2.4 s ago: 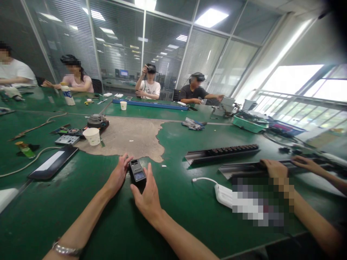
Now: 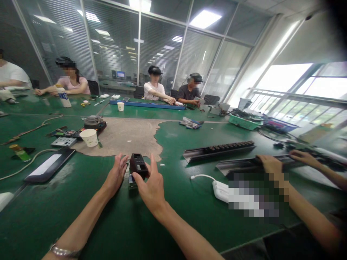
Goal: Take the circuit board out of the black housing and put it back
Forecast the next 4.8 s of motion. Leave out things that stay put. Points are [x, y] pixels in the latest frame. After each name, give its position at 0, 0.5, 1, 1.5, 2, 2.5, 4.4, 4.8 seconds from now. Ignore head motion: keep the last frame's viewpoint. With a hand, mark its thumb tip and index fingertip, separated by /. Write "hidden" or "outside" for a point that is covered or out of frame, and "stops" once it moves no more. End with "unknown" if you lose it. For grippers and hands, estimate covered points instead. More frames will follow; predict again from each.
black plastic housing: [138, 165] [134, 171] [134, 174] [137, 167] [154, 169] [154, 170] [136, 174] [147, 161]
right hand: [137, 174]/[154, 153] [129, 182]/[144, 158] [129, 187]/[144, 163] [134, 179]/[151, 158] [153, 178]/[166, 160] [151, 182]/[165, 162] [133, 185]/[139, 169] [146, 173]/[150, 159]

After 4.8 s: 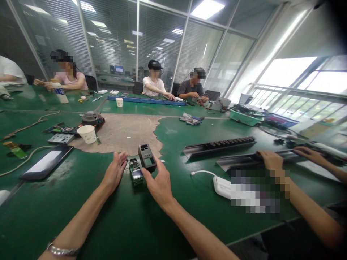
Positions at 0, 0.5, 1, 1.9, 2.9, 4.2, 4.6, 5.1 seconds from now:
black plastic housing: [147, 157] [154, 168] [155, 167] [135, 167] [137, 171] [156, 167] [143, 162] [136, 165]
right hand: [146, 169]/[150, 156] [153, 177]/[159, 163] [153, 177]/[159, 166] [134, 176]/[137, 167] [134, 181]/[140, 169] [156, 177]/[160, 167] [145, 172]/[148, 161] [135, 174]/[138, 166]

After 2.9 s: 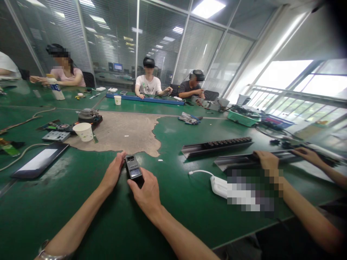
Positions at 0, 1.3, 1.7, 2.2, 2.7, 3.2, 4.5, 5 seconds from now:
black plastic housing: [134, 170] [154, 166] [141, 161] [133, 164] [134, 171] [134, 168] [152, 167] [137, 163]
right hand: [131, 181]/[137, 168] [154, 177]/[157, 166] [142, 171]/[145, 160] [132, 173]/[136, 165] [131, 186]/[141, 167] [133, 180]/[137, 166] [153, 177]/[156, 166] [137, 175]/[140, 164]

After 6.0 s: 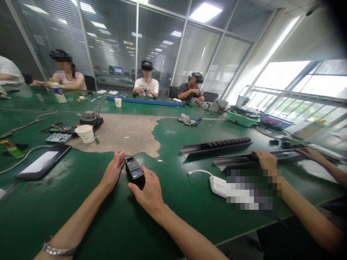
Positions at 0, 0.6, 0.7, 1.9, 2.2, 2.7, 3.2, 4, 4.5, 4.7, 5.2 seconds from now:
black plastic housing: [134, 171] [151, 160] [152, 161] [146, 159] [136, 164] [135, 166] [136, 171] [136, 170] [152, 163] [152, 166] [153, 167]
left hand: [117, 152]/[126, 152] [116, 152]/[126, 152] [116, 152]/[126, 152] [116, 153]/[126, 152] [116, 153]/[126, 151] [119, 153]/[128, 152] [124, 156]/[131, 156] [115, 152]/[125, 152] stops
right hand: [132, 184]/[142, 167] [152, 169]/[155, 159] [153, 170]/[156, 161] [149, 170]/[152, 159] [138, 173]/[142, 161] [136, 177]/[140, 164] [135, 184]/[141, 167] [136, 179]/[140, 168] [154, 171]/[157, 162] [154, 174]/[157, 164] [151, 176]/[158, 164]

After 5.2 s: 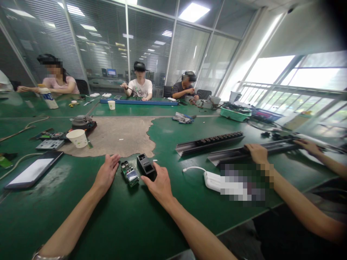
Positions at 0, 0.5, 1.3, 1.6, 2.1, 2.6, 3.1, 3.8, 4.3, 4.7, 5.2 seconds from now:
black plastic housing: [146, 167] [145, 167] [141, 160] [130, 164] [130, 172] [130, 172] [140, 156] [147, 166] [148, 166] [133, 162] [131, 172]
left hand: [108, 155]/[119, 154] [108, 155]/[119, 154] [109, 155]/[120, 154] [111, 155]/[121, 154] [113, 156]/[123, 154] [117, 157]/[125, 156] [107, 154]/[121, 154] [109, 155]/[122, 155] stops
right hand: [144, 176]/[151, 164] [146, 176]/[151, 164] [143, 172]/[147, 161] [132, 175]/[135, 163] [129, 183]/[134, 168] [130, 182]/[134, 168] [143, 168]/[148, 156] [147, 177]/[154, 162] [149, 173]/[152, 162] [136, 172]/[138, 161] [131, 182]/[135, 167]

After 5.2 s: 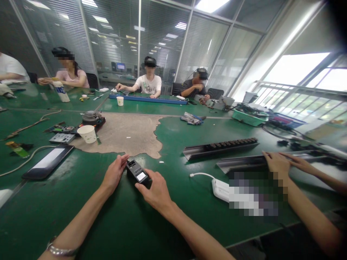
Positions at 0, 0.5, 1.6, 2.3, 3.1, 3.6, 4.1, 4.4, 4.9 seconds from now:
black plastic housing: [138, 174] [139, 174] [153, 166] [139, 168] [135, 173] [137, 174] [139, 172] [154, 163] [153, 166]
right hand: [139, 184]/[142, 170] [138, 185]/[144, 170] [152, 176]/[160, 162] [141, 180]/[144, 168] [135, 186]/[139, 172] [137, 184]/[140, 171] [138, 182]/[143, 168] [154, 171]/[157, 161] [154, 175]/[160, 163]

